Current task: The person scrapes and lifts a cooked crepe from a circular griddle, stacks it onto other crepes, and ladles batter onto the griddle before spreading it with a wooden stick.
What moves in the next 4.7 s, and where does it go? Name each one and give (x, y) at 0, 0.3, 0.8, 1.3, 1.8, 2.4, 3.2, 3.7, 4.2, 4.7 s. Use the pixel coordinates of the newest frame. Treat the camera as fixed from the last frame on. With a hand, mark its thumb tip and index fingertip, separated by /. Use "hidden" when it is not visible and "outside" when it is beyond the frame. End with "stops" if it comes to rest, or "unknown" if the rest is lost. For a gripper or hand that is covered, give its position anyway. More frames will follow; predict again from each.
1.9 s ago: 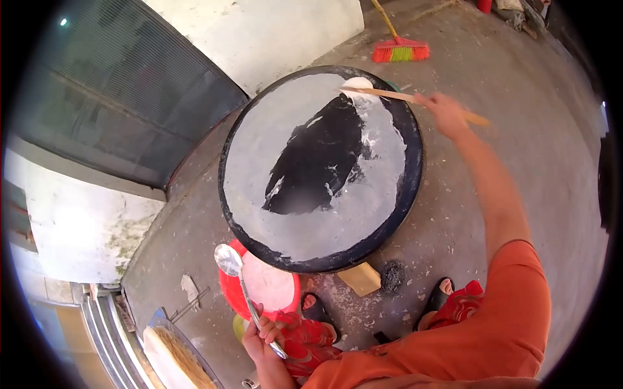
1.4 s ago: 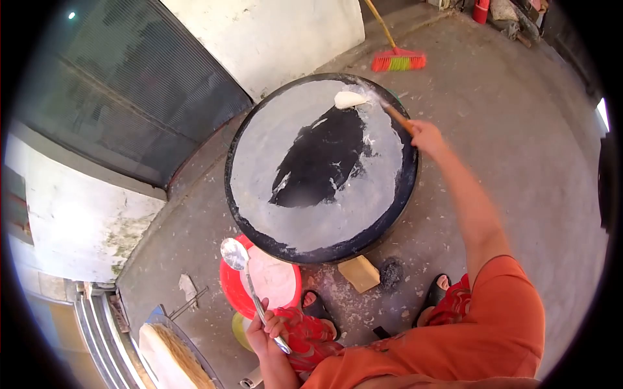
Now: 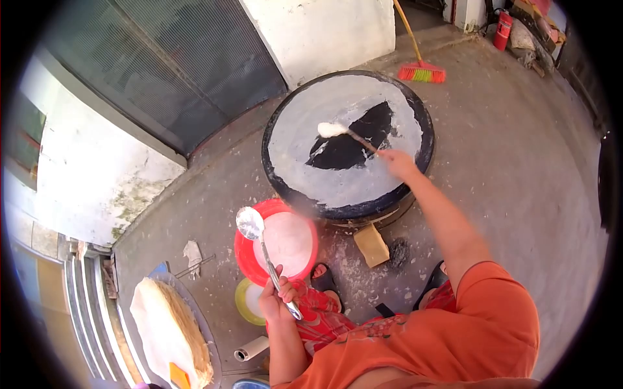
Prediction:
wooden spreading stick: (375, 150) (377, 148) (360, 171) (354, 194) (395, 148) (416, 153) (421, 158) (433, 170) (388, 200) (361, 212)
metal ladle: (267, 258) (264, 260) (262, 264) (261, 266) (264, 264) (266, 262) (274, 260) (272, 264) (273, 265) (289, 250)
right hand: (387, 156)/(381, 151) (386, 154)/(381, 150) (379, 191)/(368, 173) (373, 212)/(364, 198) (408, 173)/(404, 162) (429, 171)/(427, 159) (438, 168)/(430, 164) (443, 186)/(437, 180) (397, 208)/(393, 199) (372, 221)/(367, 213)

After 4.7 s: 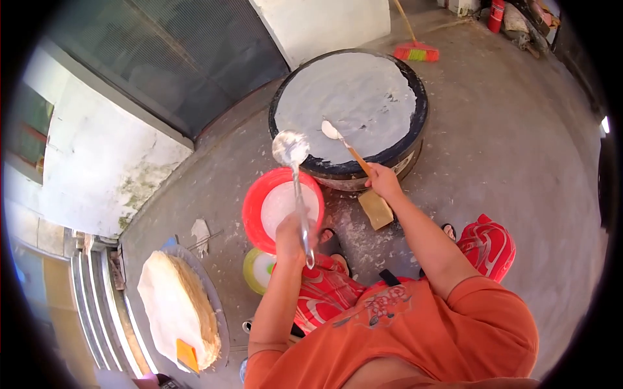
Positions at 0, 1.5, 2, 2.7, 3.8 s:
wooden spreading stick: (363, 163) (383, 164) (415, 159) (407, 130) (422, 159)
metal ladle: (298, 193) (277, 239) (284, 228) stops
left hand: (295, 213)/(307, 209) (265, 238)/(277, 238) (253, 198)/(258, 190) (317, 174)/(325, 170) (321, 176)/(330, 171)
right hand: (374, 171)/(369, 165) (389, 170)/(385, 164) (415, 174)/(419, 151) (416, 146)/(412, 136) (431, 167)/(425, 157)

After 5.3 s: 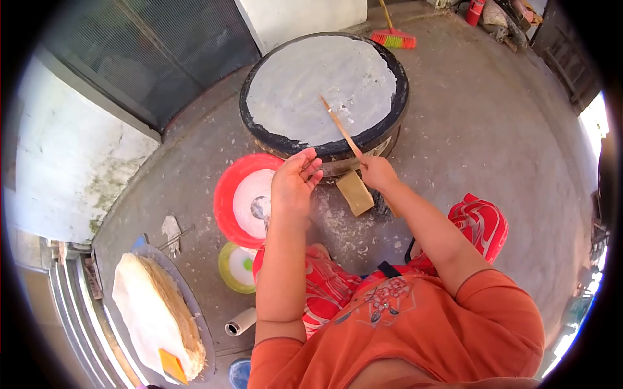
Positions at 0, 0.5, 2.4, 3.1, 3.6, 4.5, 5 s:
wooden spreading stick: (355, 149) (404, 154) (401, 116) (399, 124) (389, 134) (294, 181) (255, 244)
left hand: (300, 156)/(309, 150) (291, 159)/(300, 153) (298, 158)/(307, 153) (299, 159)/(308, 155) (295, 160)/(303, 154) (223, 250)/(220, 246) (268, 285)/(269, 287)
right hand: (362, 165)/(359, 150) (410, 170)/(405, 158) (410, 127)/(404, 119) (408, 134)/(402, 126) (402, 147)/(394, 140) (351, 217)/(334, 188) (263, 238)/(262, 237)

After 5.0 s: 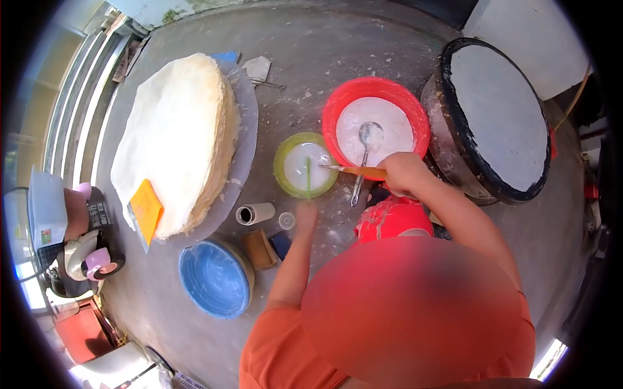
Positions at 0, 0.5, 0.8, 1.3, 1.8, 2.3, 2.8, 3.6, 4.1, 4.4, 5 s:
wooden spreading stick: (370, 172) (352, 170) (353, 167) (354, 164) (355, 174) (414, 142) (408, 143) stops
green plastic brush: (309, 177) (299, 173) (309, 176) (300, 179) (304, 173) (314, 189) stops
orange scraper with metal blade: (145, 211) (145, 211) (145, 211) (145, 211) (145, 211) (145, 211) (145, 207) (109, 181) (479, 225) (515, 184) (517, 138)
left hand: (313, 203)/(309, 204) (300, 194)/(300, 198) (308, 201)/(309, 204) (297, 203)/(294, 206) (305, 195)/(307, 200) (286, 196)/(274, 177) (170, 197)/(157, 207) (102, 212)/(98, 211) (472, 246)/(493, 233) (453, 246)/(476, 220) (461, 237)/(475, 213)
right hand: (393, 180)/(388, 176) (373, 177)/(368, 171) (370, 177)/(362, 172) (377, 173)/(365, 165) (379, 178)/(370, 172) (414, 175)/(421, 149) (417, 224)/(417, 213) (433, 230)/(432, 218) (488, 230)/(502, 215) (518, 193)/(520, 191) (520, 140)/(524, 140)

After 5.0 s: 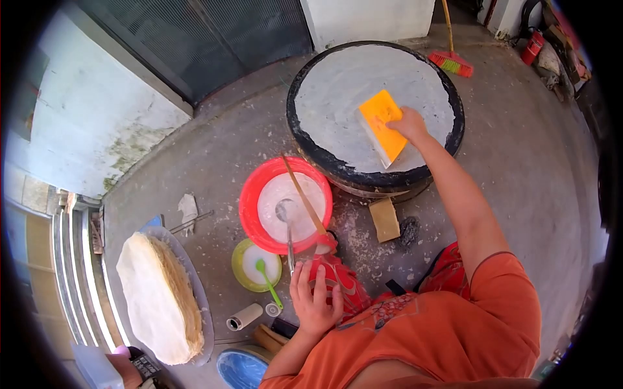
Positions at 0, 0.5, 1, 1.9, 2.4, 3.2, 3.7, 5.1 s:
orange scraper with metal blade: (383, 127) (371, 103) (384, 112) (376, 137) (332, 218) (441, 177) (459, 99) (286, 129)
left hand: (334, 286)/(324, 268) (333, 286)/(322, 268) (331, 289)/(321, 272) (317, 278)/(308, 261) (283, 246)/(269, 230) (245, 266)/(239, 260) (316, 274)/(299, 255) (317, 225)/(300, 217)
right hand: (389, 124)/(397, 118) (390, 114)/(390, 110) (396, 116)/(404, 105) (380, 135)/(387, 129) (353, 223)/(352, 204) (451, 178)/(457, 165) (466, 102)/(476, 90) (291, 112)/(274, 114)

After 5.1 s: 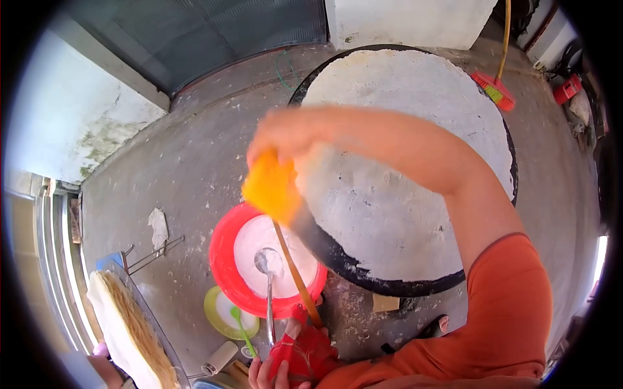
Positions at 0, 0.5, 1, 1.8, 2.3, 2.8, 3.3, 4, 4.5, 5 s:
orange scraper with metal blade: (273, 189) (404, 320) (506, 241) (426, 319) (422, 299) (455, 239) (421, 365) (444, 374) outside hidden
large thin round crepe: (401, 170) (401, 170) (401, 170) (401, 170) (433, 153) (470, 153) (490, 229) (384, 285) (132, 365) hidden
left hand: (307, 381)/(285, 363) outside outside (367, 333)/(383, 322) (398, 237)/(395, 229) (451, 190)/(452, 185) (410, 313)/(431, 305) (264, 264)/(252, 251) unknown
right hand: (283, 164)/(253, 165) (438, 326)/(438, 308) (508, 248)/(518, 244) (444, 327)/(440, 323) (441, 309)/(441, 304) (468, 259)/(469, 253) (450, 363)/(447, 360) (490, 352)/(490, 337) outside unknown

